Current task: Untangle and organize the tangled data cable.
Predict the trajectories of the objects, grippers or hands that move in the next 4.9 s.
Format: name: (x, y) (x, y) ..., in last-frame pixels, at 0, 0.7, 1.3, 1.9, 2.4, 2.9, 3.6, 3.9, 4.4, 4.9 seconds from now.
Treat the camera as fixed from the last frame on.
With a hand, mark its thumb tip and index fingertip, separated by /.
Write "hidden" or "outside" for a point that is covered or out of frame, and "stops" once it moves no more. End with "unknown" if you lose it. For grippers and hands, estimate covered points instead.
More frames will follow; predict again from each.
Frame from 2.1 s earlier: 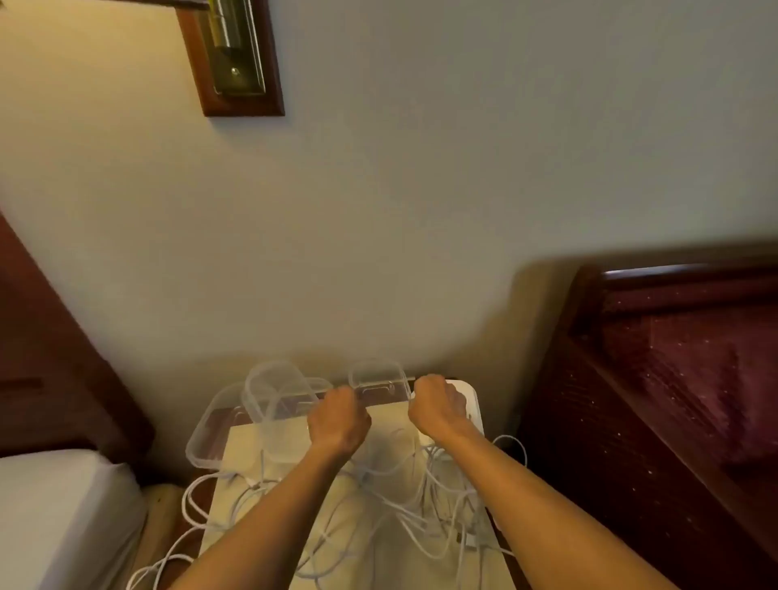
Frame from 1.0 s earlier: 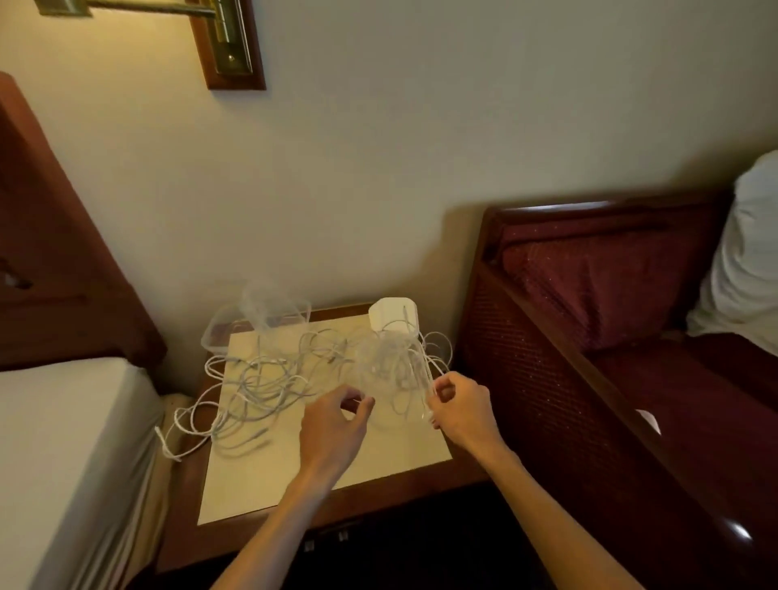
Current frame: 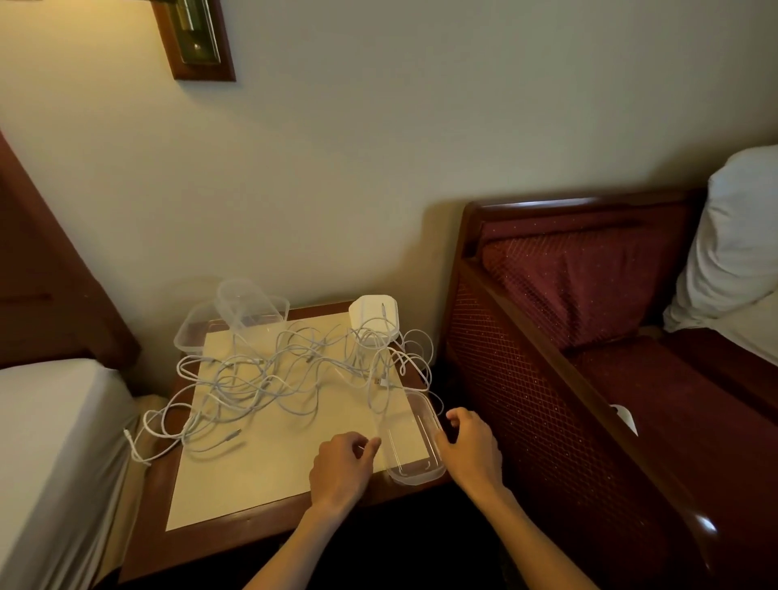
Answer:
white data cable: (322, 358) (322, 358) (309, 305) (307, 354) (299, 304) (302, 363) (281, 351) (266, 295) (264, 240) (270, 191)
left hand: (379, 435)/(373, 450) (288, 348)/(296, 332) (289, 291)/(295, 294) (283, 372)/(292, 360) (286, 320)/(294, 295) (259, 394)/(275, 382) (256, 374)/(260, 357) (247, 323)/(242, 297) (175, 189)/(193, 190) (241, 199)/(255, 187)
right hand: (438, 424)/(446, 413) (326, 345)/(327, 349) (323, 319)/(321, 305) (324, 379)/(329, 365) (302, 303)/(303, 304) (323, 346)/(324, 348) (304, 344)/(306, 355) (276, 292)/(275, 293) (334, 258)/(330, 269) (282, 196)/(278, 199)

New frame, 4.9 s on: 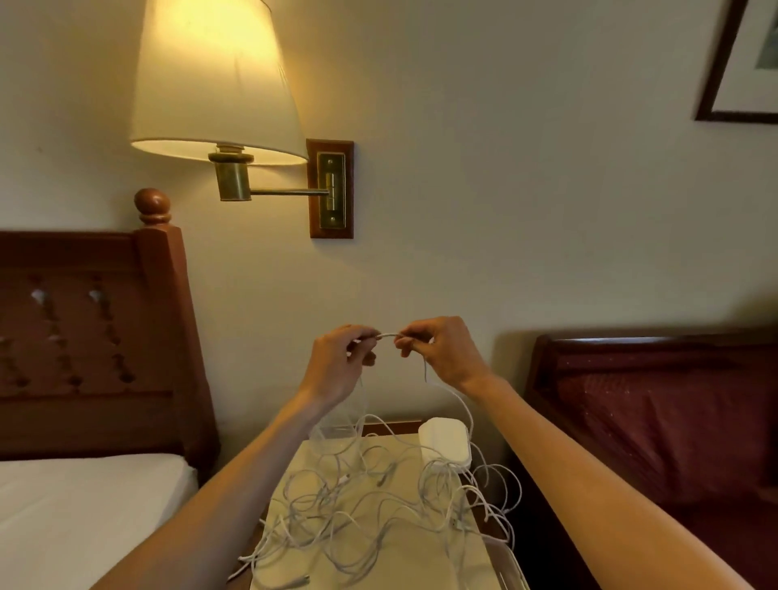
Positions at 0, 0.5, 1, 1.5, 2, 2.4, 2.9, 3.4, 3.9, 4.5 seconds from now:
white data cable: (389, 335) (386, 353) (393, 336) (382, 328) (378, 319) (386, 374) (395, 389) (322, 339) (313, 329) (269, 276)
left hand: (368, 342)/(379, 332) (304, 370)/(319, 334) (376, 332)/(381, 334) (330, 339)/(339, 299) (329, 300)/(340, 314) (377, 380)/(369, 358) (353, 399)/(351, 431) (261, 294)/(278, 309) (304, 343)/(319, 325) (159, 283)/(190, 298)
right hand: (399, 340)/(394, 341) (431, 334)/(427, 338) (407, 349)/(401, 349) (413, 315)/(407, 317) (417, 343)/(415, 367) (423, 319)/(411, 318) (453, 329)/(436, 337) (372, 374)/(369, 407) (325, 317)/(332, 343) (362, 325)/(352, 343)

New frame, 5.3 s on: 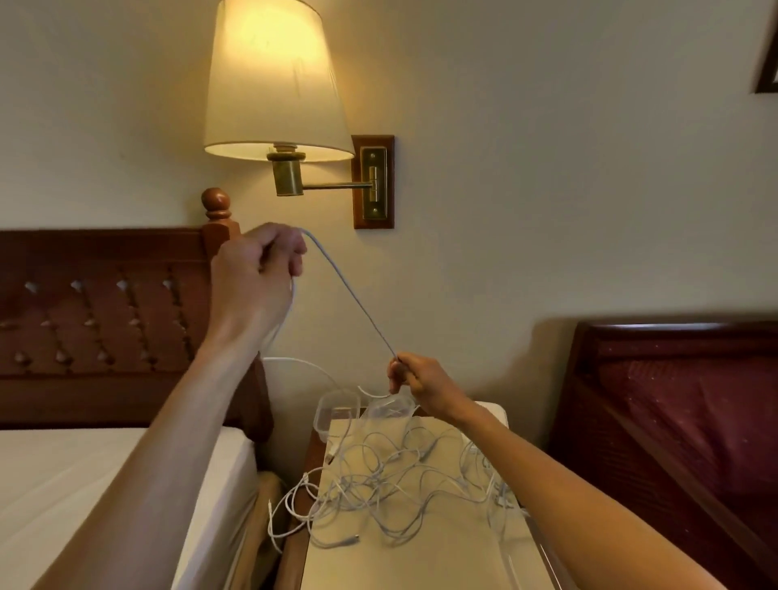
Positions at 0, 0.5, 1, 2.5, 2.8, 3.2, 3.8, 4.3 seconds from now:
white data cable: (348, 291) (365, 277) (381, 285) (422, 312) (417, 304) (428, 285) (467, 311) (446, 321)
left hand: (287, 233)/(307, 252) (356, 280)/(365, 285) (354, 293)/(323, 196) (412, 321)/(423, 316) (372, 292)/(379, 308) (384, 321)/(387, 340) (480, 356)/(439, 384) (435, 276)/(430, 290)
right hand: (397, 361)/(392, 377) (380, 279)/(371, 296) (384, 285)/(373, 304) (436, 303)/(434, 325) (462, 314)/(463, 334) (490, 275)/(495, 281) (463, 277)/(445, 302) (453, 285)/(444, 313)

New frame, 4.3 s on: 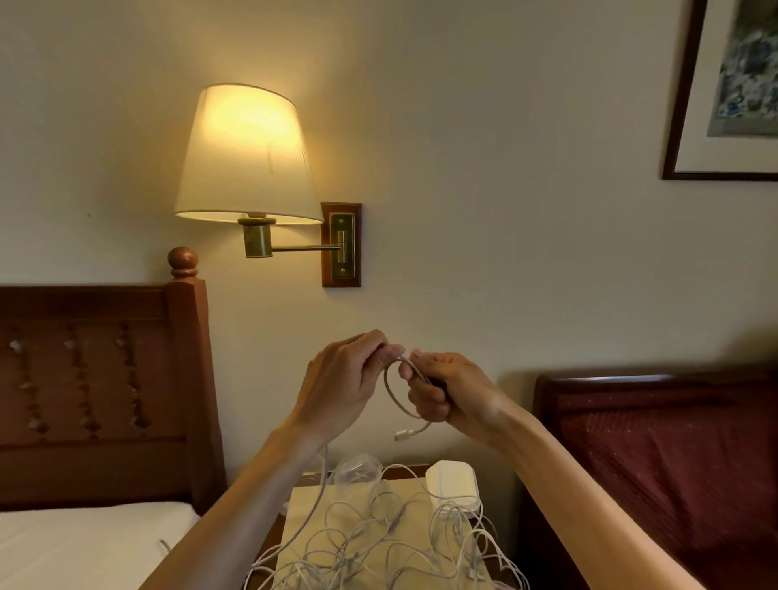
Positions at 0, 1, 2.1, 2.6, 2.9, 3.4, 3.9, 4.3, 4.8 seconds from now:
white data cable: (406, 387) (444, 366) (402, 391) (432, 369) (427, 410) (429, 541) outside (452, 518) outside
left hand: (394, 344)/(391, 356) (403, 422)/(374, 451) (407, 335)/(419, 366) (356, 438)/(352, 470) (410, 478)/(385, 518) (414, 510)/(369, 500) (395, 515)/(384, 534) (335, 581)/outside outside
right hand: (412, 351)/(404, 380) (451, 330)/(443, 349) (417, 345)/(412, 365) (454, 326)/(452, 341) (421, 362)/(406, 393) (404, 469)/(392, 528) (437, 513)/(443, 587) (489, 466)/(485, 519) (433, 512)/(421, 571)

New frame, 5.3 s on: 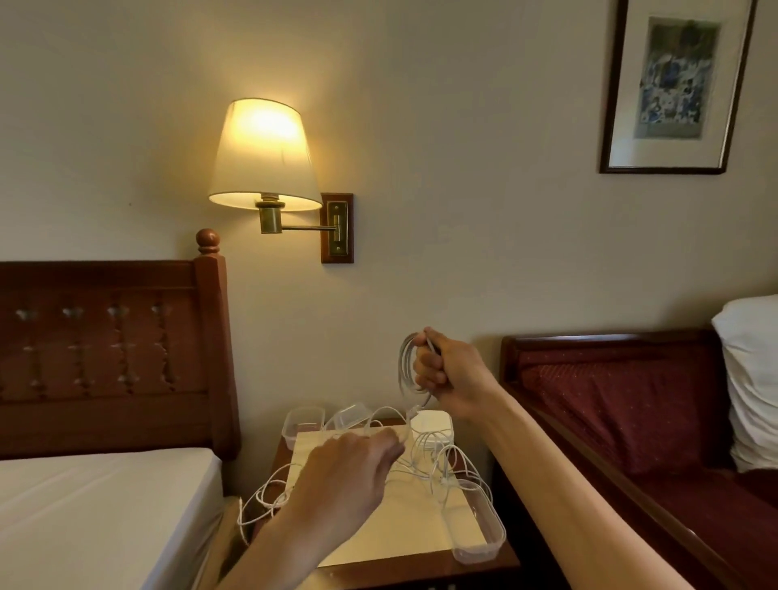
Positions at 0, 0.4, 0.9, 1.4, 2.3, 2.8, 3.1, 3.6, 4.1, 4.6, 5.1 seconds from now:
white data cable: (416, 366) (408, 380) (417, 354) (402, 384) (410, 366) (390, 390) (384, 396) (401, 360) (403, 374) (389, 387) (378, 389)
left hand: (401, 442)/(392, 450) (302, 412)/(314, 430) (391, 434)/(365, 461) (400, 349)/(380, 355) (399, 450)/(361, 479) (381, 350)/(360, 353) (375, 356)/(391, 382) (351, 357)/(367, 378) (407, 398)/(381, 426) (357, 356)/(360, 375) (346, 367)/(352, 359)
right hand: (426, 331)/(419, 343) (410, 346)/(406, 363) (415, 321)/(403, 338) (396, 351)/(384, 379) (412, 327)/(401, 348) (384, 359)/(378, 389) (395, 358)/(389, 385) (415, 327)/(415, 342) (392, 343)/(392, 375) (395, 340)/(395, 371) (389, 346)/(389, 372)

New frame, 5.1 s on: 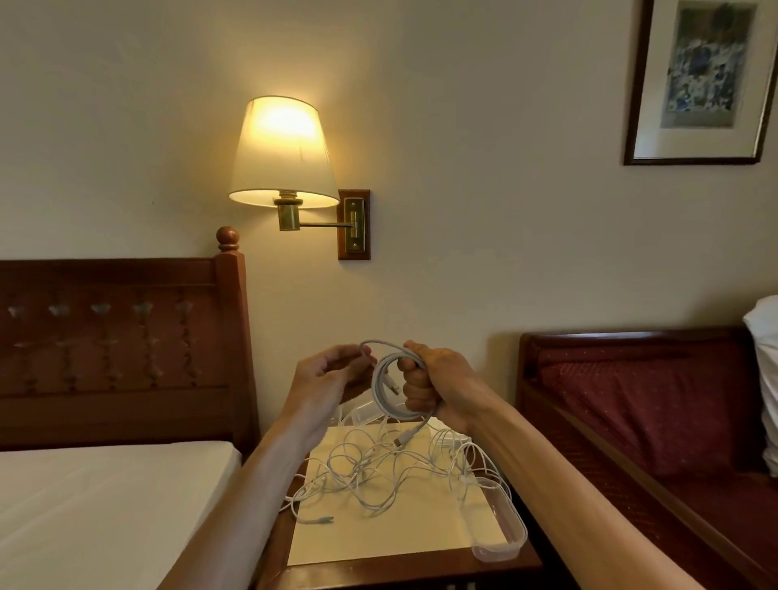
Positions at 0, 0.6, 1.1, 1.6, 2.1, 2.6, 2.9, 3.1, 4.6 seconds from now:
white data cable: (400, 384) (399, 375) (392, 365) (372, 379) (373, 383) (377, 387) (382, 375) (383, 375) (467, 451)
left hand: (368, 362)/(374, 354) (395, 375)/(404, 372) (369, 405)/(386, 430) (361, 407)/(371, 387) (363, 346)/(383, 380) (363, 350)/(379, 383) (358, 340)/(368, 379) (359, 343)/(363, 380) (417, 499)/(426, 515)
right hand: (411, 342)/(412, 368) (414, 334)/(411, 361) (400, 324)/(397, 347) (381, 333)/(378, 366) (387, 345)/(364, 366) (403, 363)/(400, 364) (390, 371)/(401, 370) (392, 376)/(407, 376) (466, 447)/(466, 470)

